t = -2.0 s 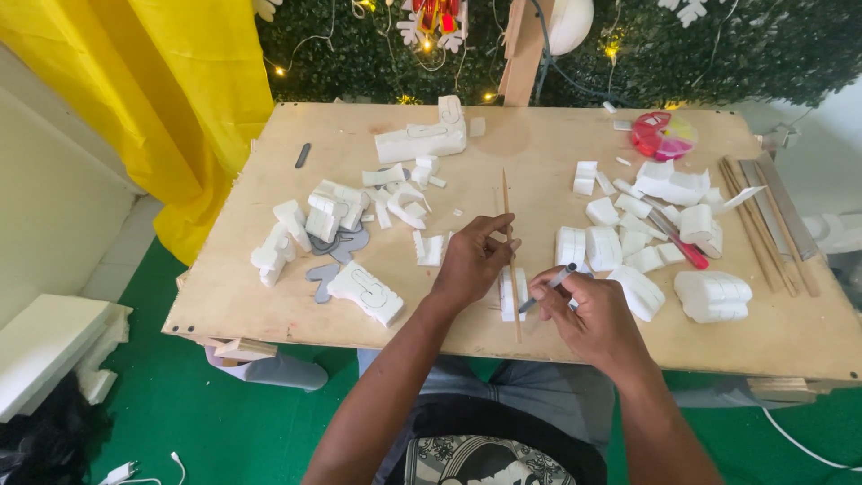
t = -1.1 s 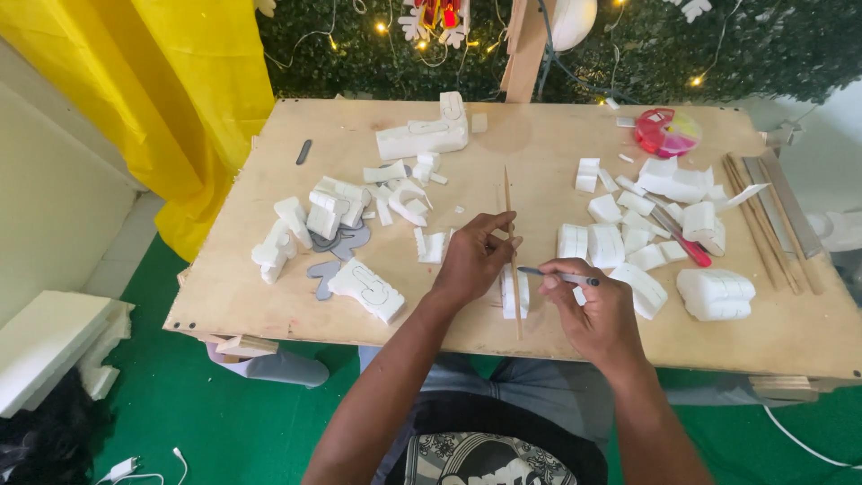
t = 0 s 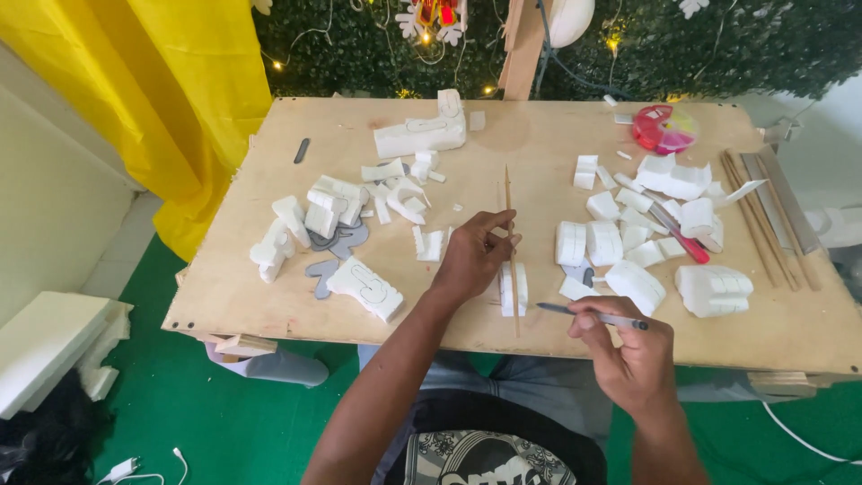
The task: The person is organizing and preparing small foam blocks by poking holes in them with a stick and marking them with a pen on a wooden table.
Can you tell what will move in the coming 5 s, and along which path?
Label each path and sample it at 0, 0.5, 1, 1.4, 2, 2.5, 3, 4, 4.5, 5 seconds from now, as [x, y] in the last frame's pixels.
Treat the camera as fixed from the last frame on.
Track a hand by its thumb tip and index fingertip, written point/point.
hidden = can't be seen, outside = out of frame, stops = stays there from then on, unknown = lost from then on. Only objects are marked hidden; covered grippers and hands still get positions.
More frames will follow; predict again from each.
thin wooden stick: [512, 251] [513, 252] [513, 251] [481, 229] [475, 222] [469, 217] [414, 211] [395, 227] stops
black and gray pen: [593, 315] [563, 311] [571, 293] [590, 291] [563, 292] [557, 292] stops
left hand: [515, 236]/[515, 214] [515, 237]/[515, 214] [513, 240]/[513, 214] [476, 215]/[477, 190] [479, 224]/[480, 212] [481, 235]/[478, 214] [433, 226]/[418, 198] [499, 290]/[486, 235] [512, 318]/[507, 259] [500, 312]/[500, 263]
right hand: [585, 316]/[574, 307] [556, 313]/[550, 308] [563, 297]/[554, 289] [582, 294]/[571, 285] [553, 304]/[549, 286] [542, 307]/[538, 287] [538, 311]/[534, 294] stops

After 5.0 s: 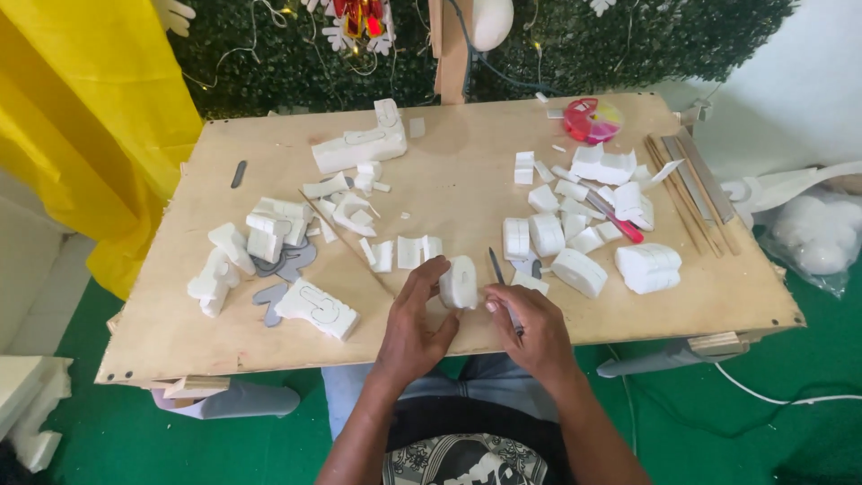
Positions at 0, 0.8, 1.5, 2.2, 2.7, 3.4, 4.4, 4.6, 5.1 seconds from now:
black and gray pen: [505, 291] [504, 289] [503, 289] [542, 290] [607, 261] [612, 263] [620, 273] [588, 296] [553, 296]
left hand: [455, 315]/[449, 266] [458, 312]/[449, 276] [452, 310]/[454, 278] [445, 295]/[442, 275] [441, 297]/[441, 285] [440, 300]/[440, 288] [442, 297]/[439, 289] [442, 296]/[440, 291] [444, 296]/[435, 298]
right hand: [490, 303]/[482, 292] [491, 303]/[482, 291] [489, 302]/[480, 291] [530, 299]/[517, 289] [580, 277]/[586, 260] [582, 275]/[591, 261] [603, 277]/[596, 272] [576, 304]/[567, 290] [540, 300]/[532, 290]

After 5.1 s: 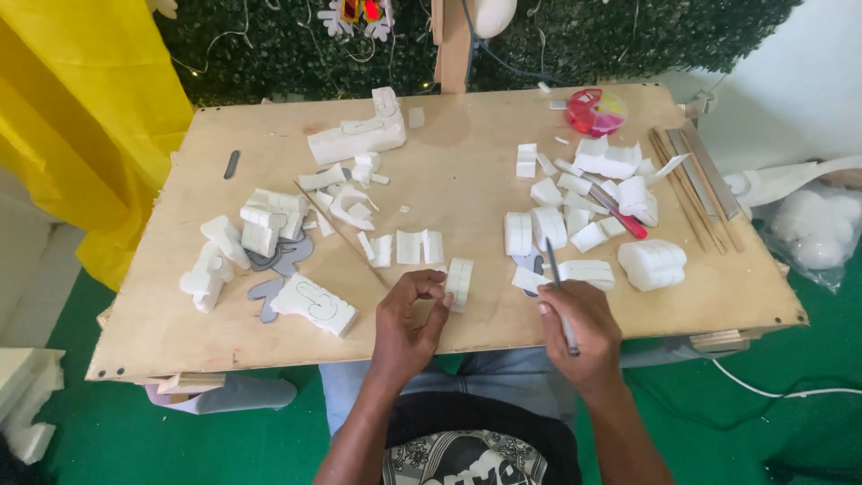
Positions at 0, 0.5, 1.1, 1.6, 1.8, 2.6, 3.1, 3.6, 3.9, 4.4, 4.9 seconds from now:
black and gray pen: [560, 296] [593, 274] [593, 274] [591, 277] [591, 277] [590, 278] [588, 280] [593, 274] [600, 259] [712, 216] [673, 235]
left hand: [447, 295]/[439, 298] [446, 296]/[437, 302] [333, 304]/[320, 294] [359, 308]/[350, 316] [364, 313]/[355, 325] [401, 329]/[398, 325] [425, 311]/[426, 307] [431, 306]/[428, 298] [432, 308]/[430, 301] [424, 311]/[426, 299] [431, 302]/[431, 295]
right hand: [547, 300]/[538, 290] [569, 278]/[573, 268] [570, 280]/[573, 269] [570, 281]/[572, 272] [572, 280]/[572, 271] [570, 286]/[571, 274] [577, 284]/[569, 274] [575, 295]/[574, 267] [594, 288]/[583, 258] [709, 238]/[698, 231] [681, 220]/[664, 237]

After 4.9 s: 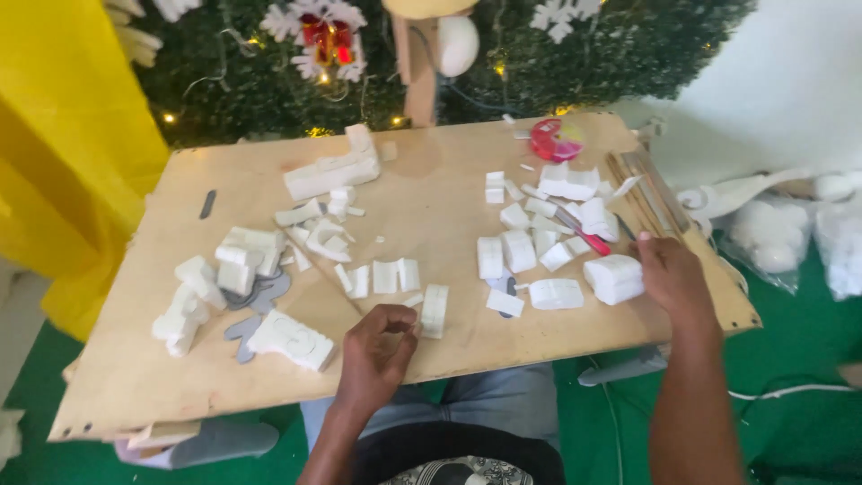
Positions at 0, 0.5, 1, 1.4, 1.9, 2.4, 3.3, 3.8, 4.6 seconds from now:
thick lobed foam block with pen lines: [614, 279] [614, 279] [614, 279] [614, 279] [614, 279] [623, 268] [454, 226] [435, 220] [439, 227]
left hand: [413, 328]/[413, 320] [407, 309]/[410, 300] [392, 309]/[394, 303] [402, 294]/[403, 291] [412, 281]/[412, 281] [400, 281]/[397, 264] [421, 250]/[413, 225] [418, 222]/[409, 205] [428, 231]/[421, 206]
right hand: [643, 234]/[631, 250] [728, 252]/[741, 240] [738, 262]/[744, 262] [752, 267]/[750, 286] [640, 267]/[654, 243] [634, 268]/[636, 243] [447, 246]/[460, 201] [446, 236]/[450, 208] [456, 247]/[454, 211]

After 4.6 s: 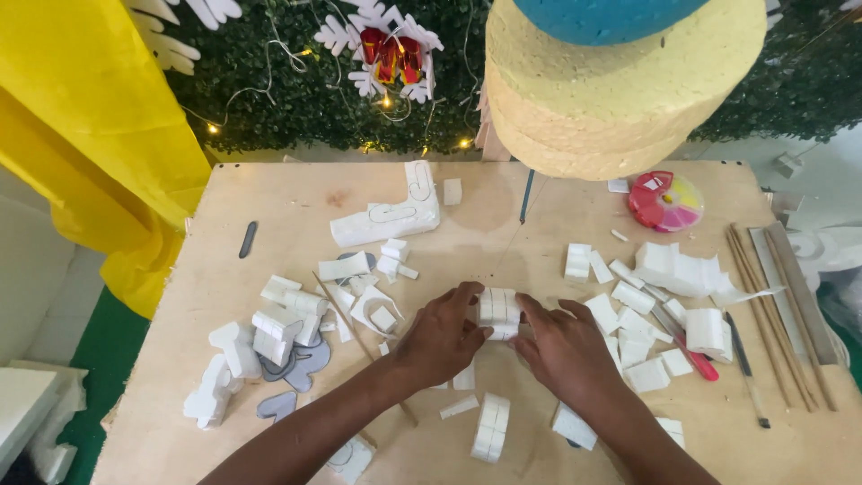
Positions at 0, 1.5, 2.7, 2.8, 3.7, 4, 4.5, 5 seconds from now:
thick lobed foam block with pen lines: [498, 313] [496, 302] [494, 299] [494, 298] stops
left hand: [487, 329]/[482, 295] [482, 310]/[479, 276] [482, 306]/[476, 271] [482, 305]/[476, 272] [482, 302]/[475, 267] stops
right hand: [515, 341]/[520, 299] [519, 329]/[519, 290] [515, 325]/[516, 289] [515, 324]/[516, 288] [514, 320]/[517, 286] stops

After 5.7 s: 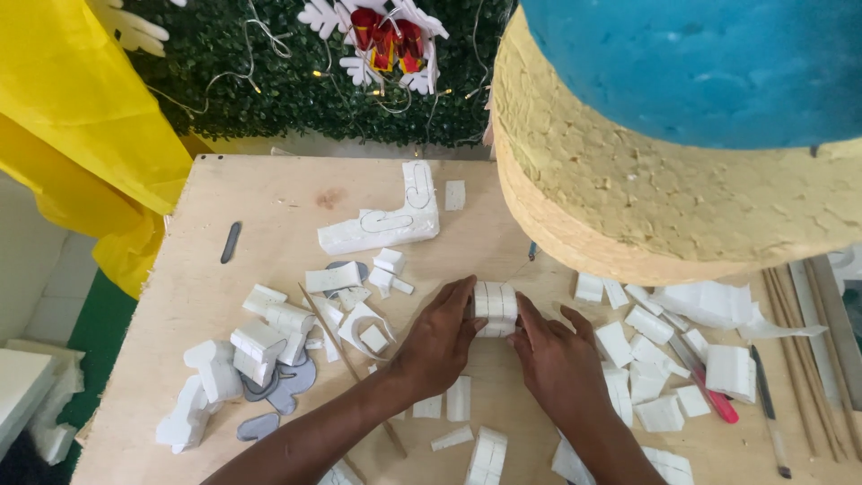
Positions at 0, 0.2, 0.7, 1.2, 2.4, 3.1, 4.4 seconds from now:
thick lobed foam block with pen lines: [494, 307] [494, 307] [494, 304] [494, 302] [494, 296] [494, 292] [495, 287]
left hand: [480, 318]/[473, 277] [479, 319]/[474, 277] [479, 316]/[474, 275] [478, 314]/[473, 272] [478, 307]/[473, 266] [479, 303]/[473, 264] [480, 297]/[474, 258]
right hand: [514, 337]/[518, 298] [514, 335]/[518, 297] [514, 333]/[517, 294] [515, 331]/[519, 293] [514, 323]/[518, 288] [516, 322]/[518, 282] [522, 323]/[517, 273]

